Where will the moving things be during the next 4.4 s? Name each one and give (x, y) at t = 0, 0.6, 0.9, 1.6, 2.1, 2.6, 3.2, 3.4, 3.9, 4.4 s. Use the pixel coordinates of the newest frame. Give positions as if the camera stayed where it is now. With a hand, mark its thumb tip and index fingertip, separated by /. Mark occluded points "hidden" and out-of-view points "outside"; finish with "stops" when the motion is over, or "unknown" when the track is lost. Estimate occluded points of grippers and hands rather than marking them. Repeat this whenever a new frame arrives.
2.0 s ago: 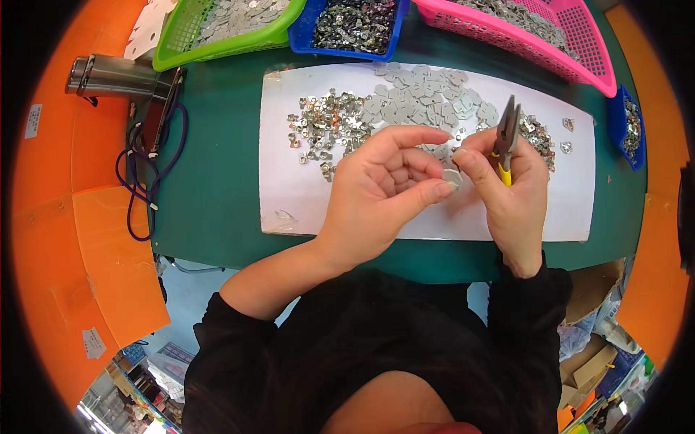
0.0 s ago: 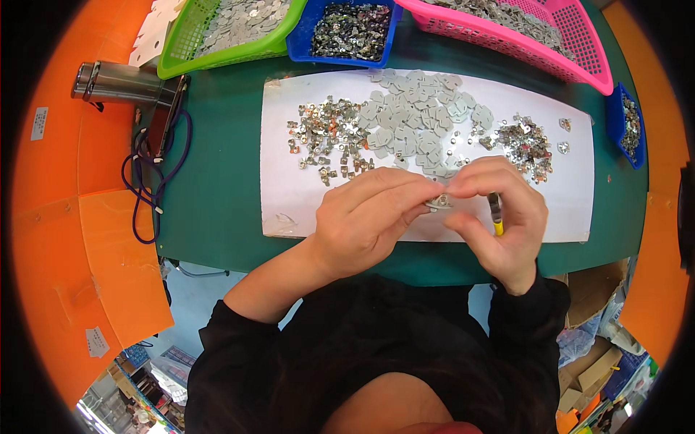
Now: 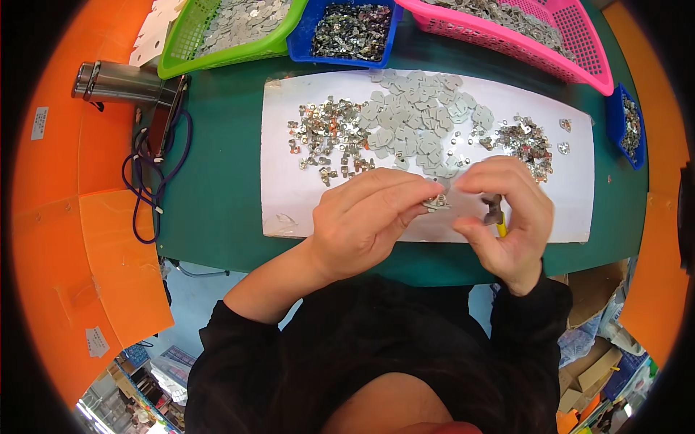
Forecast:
yellow-handled needle-nose pliers: (495, 210) (474, 203) (471, 207) (474, 204) (470, 204) (488, 203) (475, 218) (475, 216) (477, 210) (479, 209)
small grey disc with metal clip: (435, 204) (423, 199) (425, 202) (422, 197) (426, 211) (427, 204) (426, 221) stops
left hand: (416, 197)/(432, 183) (402, 194)/(411, 184) (407, 198)/(413, 189) (402, 193)/(409, 194) (413, 198)/(414, 213) (407, 196)/(412, 196) (398, 217)/(413, 211) (396, 219)/(412, 215) (404, 215)/(416, 214) (408, 212)/(420, 212)
right hand: (453, 214)/(469, 190) (454, 219)/(477, 184) (451, 221)/(472, 190) (454, 223)/(473, 198) (466, 211)/(488, 179) (467, 224)/(482, 199) (471, 237)/(489, 208) (475, 237)/(491, 207) (473, 233)/(494, 205) (475, 230)/(497, 202)

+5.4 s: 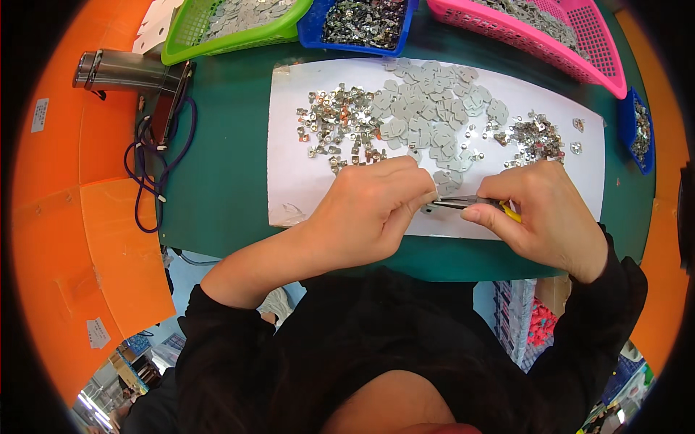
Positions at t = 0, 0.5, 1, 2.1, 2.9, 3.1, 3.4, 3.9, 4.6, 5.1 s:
yellow-handled needle-nose pliers: (483, 203) (469, 210) (487, 192) (462, 240) (601, 156) (607, 169) (552, 179) (515, 174) (497, 175) (500, 174)
small grey disc with metal clip: (431, 203) (428, 209) (431, 183) (453, 196) (569, 142) (587, 134) stops
small grey disc with metal clip: hidden hidden hidden hidden hidden (448, 146) (449, 143) (431, 154) (440, 172) (442, 192)
left hand: (418, 193)/(424, 198) (420, 197)/(421, 203) (410, 170)/(413, 178) (438, 208)/(454, 183) (423, 158)/(428, 137) (438, 152)/(445, 135) (438, 147)/(444, 135) (425, 161)/(434, 143) (428, 171)/(433, 170) (429, 181)/(433, 166)
right hand: (476, 216)/(495, 205) (469, 217)/(485, 220) (471, 209)/(489, 193) (479, 204)/(472, 200) (598, 154)/(605, 153) (593, 157)/(600, 153) (533, 175)/(537, 165) (496, 174)/(500, 160) (462, 182)/(460, 174) (463, 183)/(460, 174)

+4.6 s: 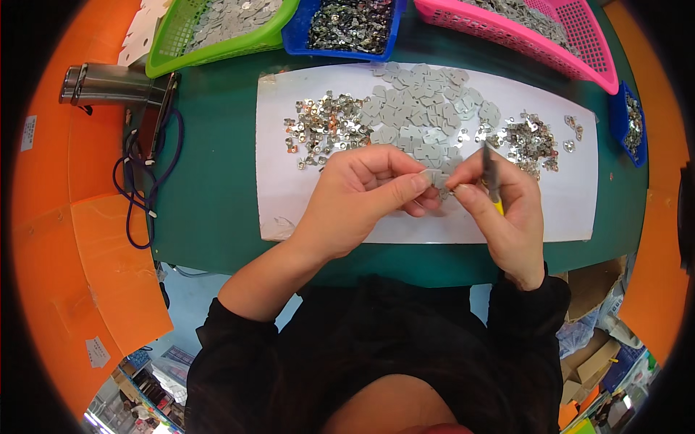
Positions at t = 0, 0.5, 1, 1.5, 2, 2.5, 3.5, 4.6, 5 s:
yellow-handled needle-nose pliers: (491, 180) (494, 178) (489, 183) (486, 187) (488, 207) (486, 198) (467, 200) (461, 189) (468, 189)
small grey disc with metal clip: (433, 179) (436, 199) (437, 204) (437, 202) (436, 196) (432, 192) (429, 190) (416, 188) (423, 188)
left hand: (421, 179)/(426, 177) (423, 189)/(426, 173) (426, 201)/(427, 163) (428, 206)/(433, 169) (419, 200)/(427, 184) (411, 190)/(426, 172) (412, 186)/(417, 180) (407, 174)/(413, 187) (411, 172)/(418, 189)
right hand: (456, 189)/(454, 181) (457, 189)/(454, 180) (453, 192)/(442, 186) (444, 196)/(432, 189) (436, 206)/(448, 182) (455, 206)/(472, 182) (443, 217)/(463, 193) (455, 202)/(479, 176) (466, 197)/(488, 168)

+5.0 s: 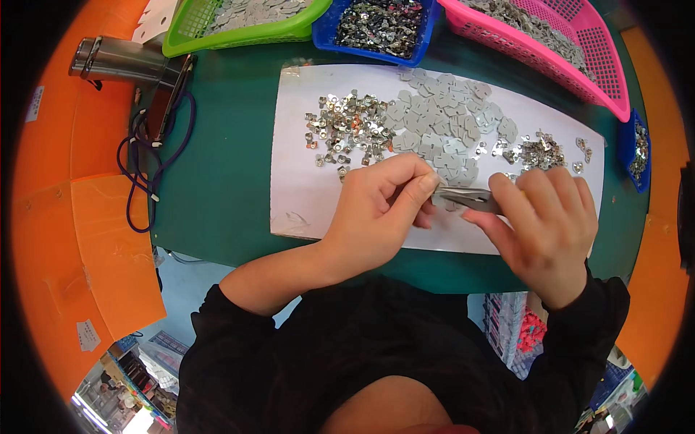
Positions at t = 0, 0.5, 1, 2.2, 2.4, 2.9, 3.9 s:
yellow-handled needle-nose pliers: (483, 201) (486, 216) (492, 218) (407, 252) (413, 270) (497, 202) (501, 251)
small grey disc with metal clip: (440, 195) (451, 205) (449, 215) (361, 107) (380, 115) (443, 191) (454, 205)
left hand: (430, 179)/(434, 196) (438, 198)/(436, 203) (437, 207)/(437, 211) (339, 99)/(355, 105) (358, 104)/(372, 110) (424, 174)/(438, 187) (435, 188)/(454, 209)
right hand: (480, 208)/(505, 183) (484, 224)/(492, 229) (484, 230)/(505, 232) (418, 249)/(410, 217) (421, 253)/(417, 238) (452, 188)/(459, 180) (451, 209)/(473, 206)

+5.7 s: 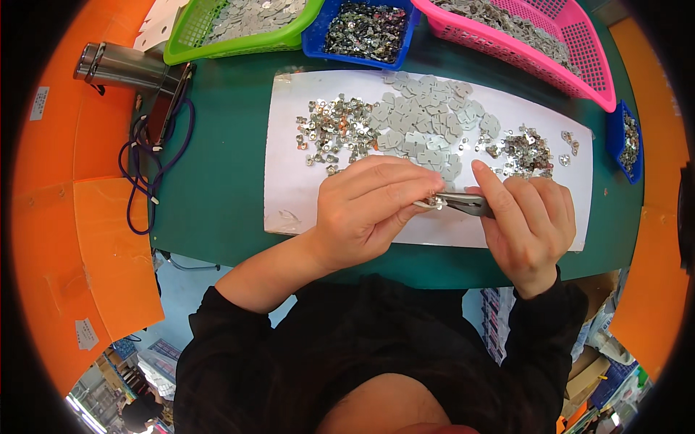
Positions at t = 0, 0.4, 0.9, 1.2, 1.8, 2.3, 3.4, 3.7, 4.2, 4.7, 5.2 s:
yellow-handled needle-nose pliers: (476, 204) (480, 195) (477, 214) (482, 193) (460, 190) (459, 199) (452, 196) (453, 194) (452, 194) stops
small grey disc with metal clip: (430, 203) (419, 179) (429, 196) (422, 181) (419, 183) (425, 179) (415, 172) stops
left hand: (420, 199)/(434, 183) (410, 187)/(419, 182) (420, 195)/(423, 196) (418, 186)/(422, 190) (407, 169)/(417, 193) (412, 176)/(415, 185) (407, 175)/(411, 181) stops
right hand: (497, 201)/(483, 166) (481, 203)/(479, 178) (467, 233)/(480, 232) (471, 207)/(495, 196) (468, 196)/(496, 191) (455, 211)/(473, 221) (454, 203)/(471, 220) (453, 200)/(470, 221) (450, 202)/(470, 221) (450, 201)/(473, 216) (445, 204)/(468, 217)

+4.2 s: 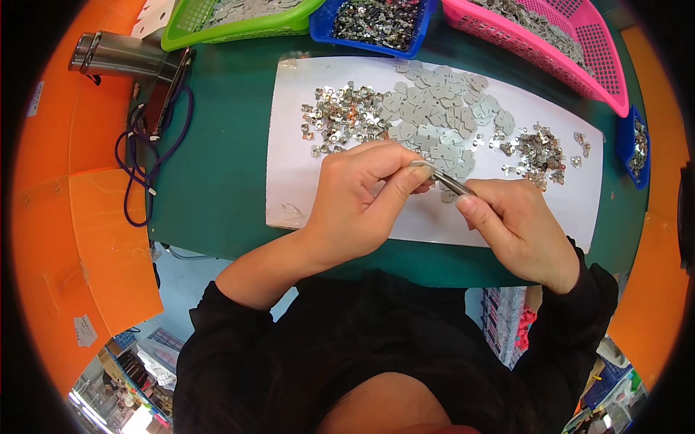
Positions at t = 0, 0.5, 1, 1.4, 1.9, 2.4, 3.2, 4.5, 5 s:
yellow-handled needle-nose pliers: (465, 192) (464, 190) (460, 192) (455, 191) (453, 189) (516, 197) (479, 254) (609, 210) (556, 224)
small grey disc with metal clip: (424, 167) (422, 166) (420, 165) (419, 163) (418, 162) (451, 187) (453, 203) (586, 154) (586, 154)
left hand: (418, 173)/(421, 177) (417, 171)/(419, 179) (417, 170)/(421, 179) (418, 166)/(424, 177) (417, 164)/(424, 176) (433, 190)/(449, 182) (434, 206)/(453, 179) (351, 160)/(349, 145) (419, 149)/(423, 136)
right hand: (463, 201)/(482, 220) (463, 199)/(485, 216) (458, 202)/(480, 216) (453, 199)/(469, 223) (448, 198)/(468, 218) (469, 203)/(480, 183) (499, 210)/(496, 203) (602, 199)/(602, 186) (542, 191)/(535, 181)

